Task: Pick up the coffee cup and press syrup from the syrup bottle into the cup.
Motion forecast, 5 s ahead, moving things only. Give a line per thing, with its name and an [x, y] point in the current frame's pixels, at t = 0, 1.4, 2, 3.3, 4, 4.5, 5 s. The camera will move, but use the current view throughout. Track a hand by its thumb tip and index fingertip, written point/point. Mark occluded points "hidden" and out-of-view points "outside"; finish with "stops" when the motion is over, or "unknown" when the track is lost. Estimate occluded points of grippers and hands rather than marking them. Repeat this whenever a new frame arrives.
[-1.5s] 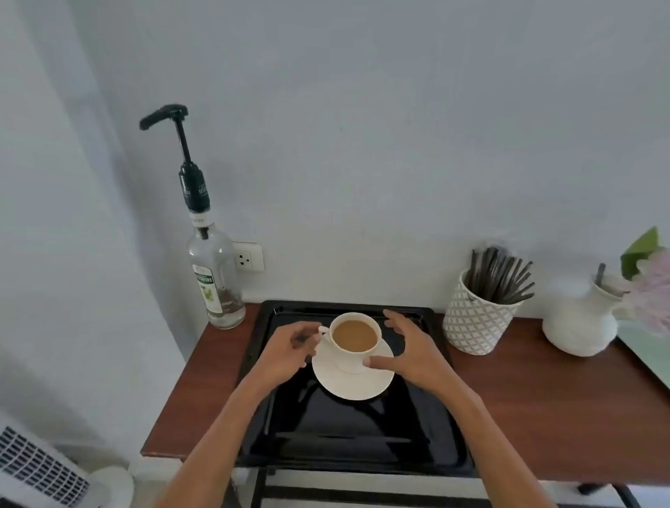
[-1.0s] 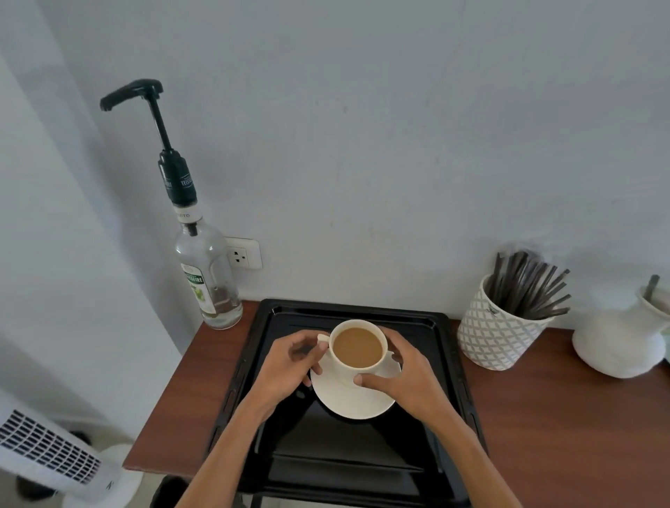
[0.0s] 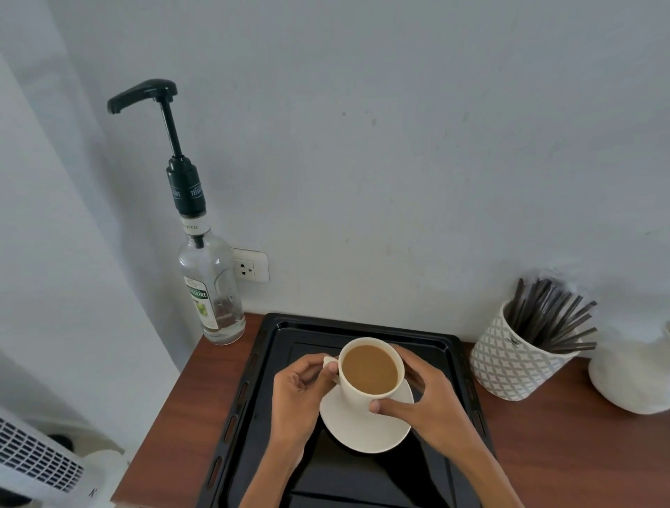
white coffee cup: [371, 375] [160, 308] [131, 219] [81, 157] [81, 152] [85, 156] [79, 153]
dark green syrup bottle pump: [151, 90] [151, 90] [151, 90] [180, 115] [180, 118] [173, 119] [168, 118]
left hand: [335, 362]/[341, 360] [104, 298]/[124, 289] [79, 204]/[91, 198] [27, 130]/[37, 125] [32, 128]/[29, 118] [30, 129]/[41, 124] [31, 129]/[31, 120]
right hand: [365, 410]/[376, 349] [176, 327]/[187, 267] [205, 106]/[190, 107] [164, 97]/[132, 118] [165, 102]/[138, 126] [163, 106]/[135, 131] [162, 103]/[137, 124]

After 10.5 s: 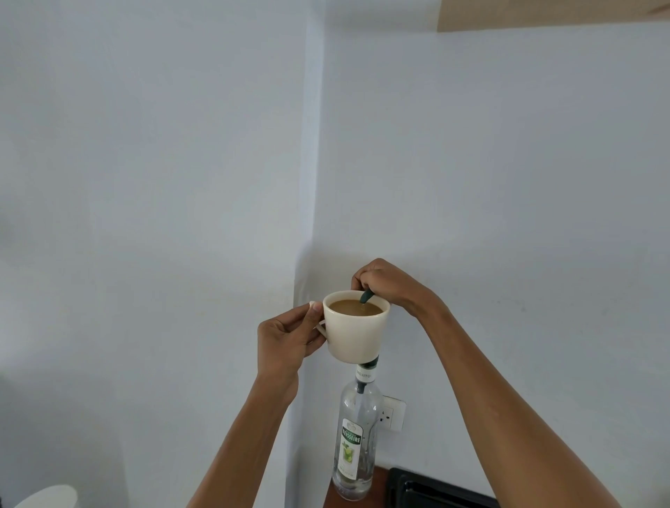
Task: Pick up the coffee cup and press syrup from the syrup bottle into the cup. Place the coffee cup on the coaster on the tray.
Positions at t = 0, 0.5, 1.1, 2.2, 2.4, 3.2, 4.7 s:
white coffee cup: [355, 326] [355, 325] [355, 332] [441, 447] [482, 480] outside outside
dark green syrup bottle pump: [367, 295] [367, 295] [368, 292] [376, 285] stops
left hand: [317, 305]/[323, 301] [319, 303]/[324, 300] [318, 310]/[326, 307] [396, 420]/[402, 416] [436, 451]/[439, 445] outside outside
right hand: [371, 285]/[360, 301] [371, 285]/[359, 300] [369, 283]/[350, 300] [484, 418]/[446, 428] [526, 450]/[486, 460] outside outside

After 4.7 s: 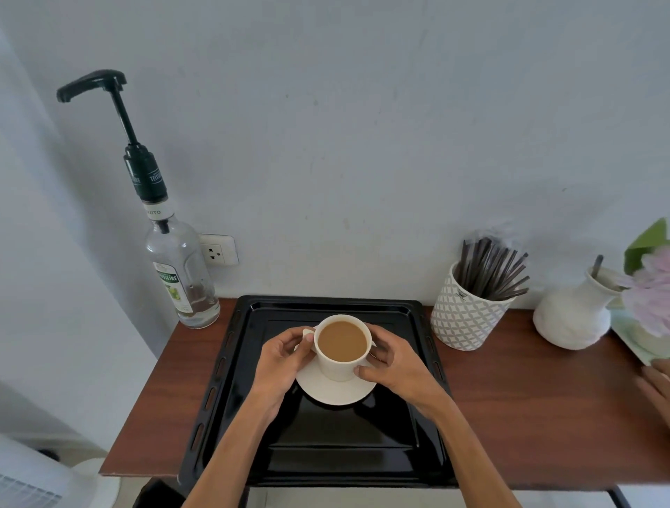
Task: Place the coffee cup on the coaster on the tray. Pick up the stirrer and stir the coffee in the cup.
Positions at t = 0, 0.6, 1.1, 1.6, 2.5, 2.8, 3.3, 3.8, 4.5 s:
thin brown stirrer: hidden hidden hidden [503, 298] [367, 316] [366, 320] [367, 330] [366, 319] [376, 332]
right hand: [358, 373]/[355, 329] [497, 290]/[497, 282] [513, 304]/[504, 284] [478, 293]/[472, 292] [388, 277]/[375, 289] [365, 298]/[362, 306] [360, 300]/[360, 330] [365, 284]/[367, 320] [382, 286]/[383, 329]

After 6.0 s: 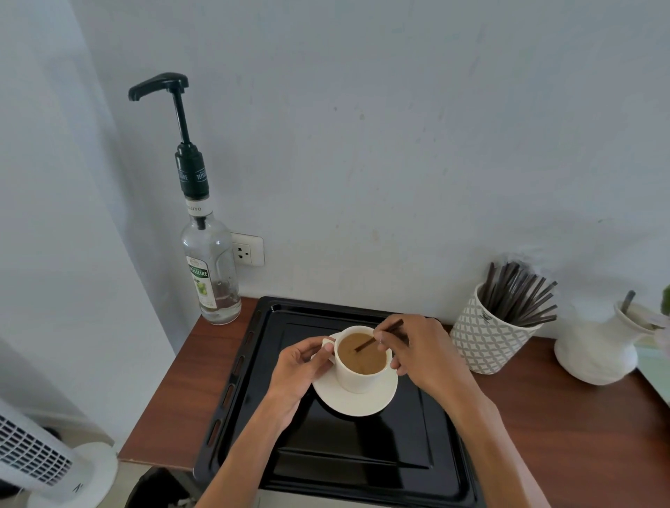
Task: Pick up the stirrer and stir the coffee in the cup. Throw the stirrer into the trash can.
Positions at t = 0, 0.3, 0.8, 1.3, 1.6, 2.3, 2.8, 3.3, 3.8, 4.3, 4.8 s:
thin brown stirrer: [378, 337] [400, 339] [398, 335] [400, 339] [377, 344] [399, 334] [400, 343] [239, 359] [84, 403] [145, 446] [180, 467]
left hand: [332, 347]/[338, 342] [332, 346]/[339, 342] [332, 347]/[338, 342] [332, 347]/[340, 342] [333, 346]/[340, 344] [334, 344]/[334, 337] [301, 349]/[305, 343] [99, 358]/[95, 332] [77, 378]/[64, 327] [143, 391]/[118, 345] [152, 391]/[118, 353]
right hand: [380, 330]/[374, 337] [402, 334]/[396, 341] [400, 327]/[395, 330] [404, 329]/[399, 332] [377, 338]/[372, 338] [407, 332]/[398, 334] [413, 339]/[403, 341] [255, 353]/[240, 354] [88, 401]/[94, 395] [147, 439]/[154, 436] [175, 465]/[175, 467]

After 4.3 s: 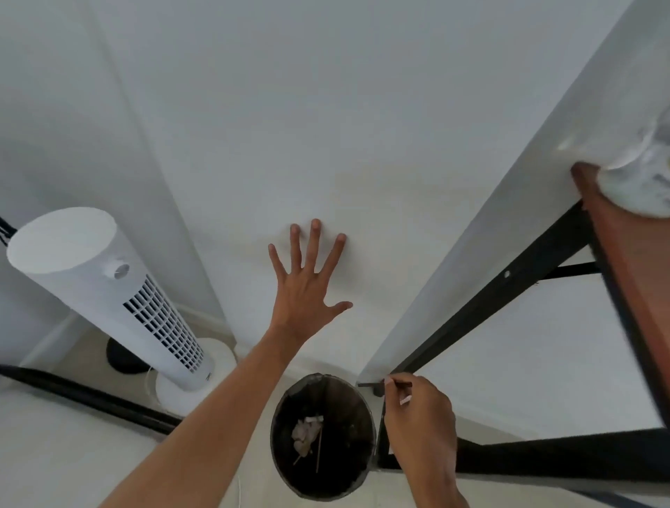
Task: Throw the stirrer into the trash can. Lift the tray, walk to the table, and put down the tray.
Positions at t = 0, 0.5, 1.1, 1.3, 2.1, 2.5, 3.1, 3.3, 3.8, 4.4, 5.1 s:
thin brown stirrer: [381, 384] [367, 404] [336, 435] hidden hidden hidden hidden hidden hidden hidden hidden
left hand: [350, 305]/[334, 233] [344, 306]/[328, 245] [345, 305]/[323, 241] [344, 306]/[323, 242] [287, 360]/[280, 301] [282, 336]/[257, 224] outside unknown
right hand: [387, 377]/[388, 373] [361, 400]/[358, 402] [332, 432]/[331, 429] [323, 438]/[330, 418] [334, 395]/[356, 364] [404, 296]/[442, 238] unknown

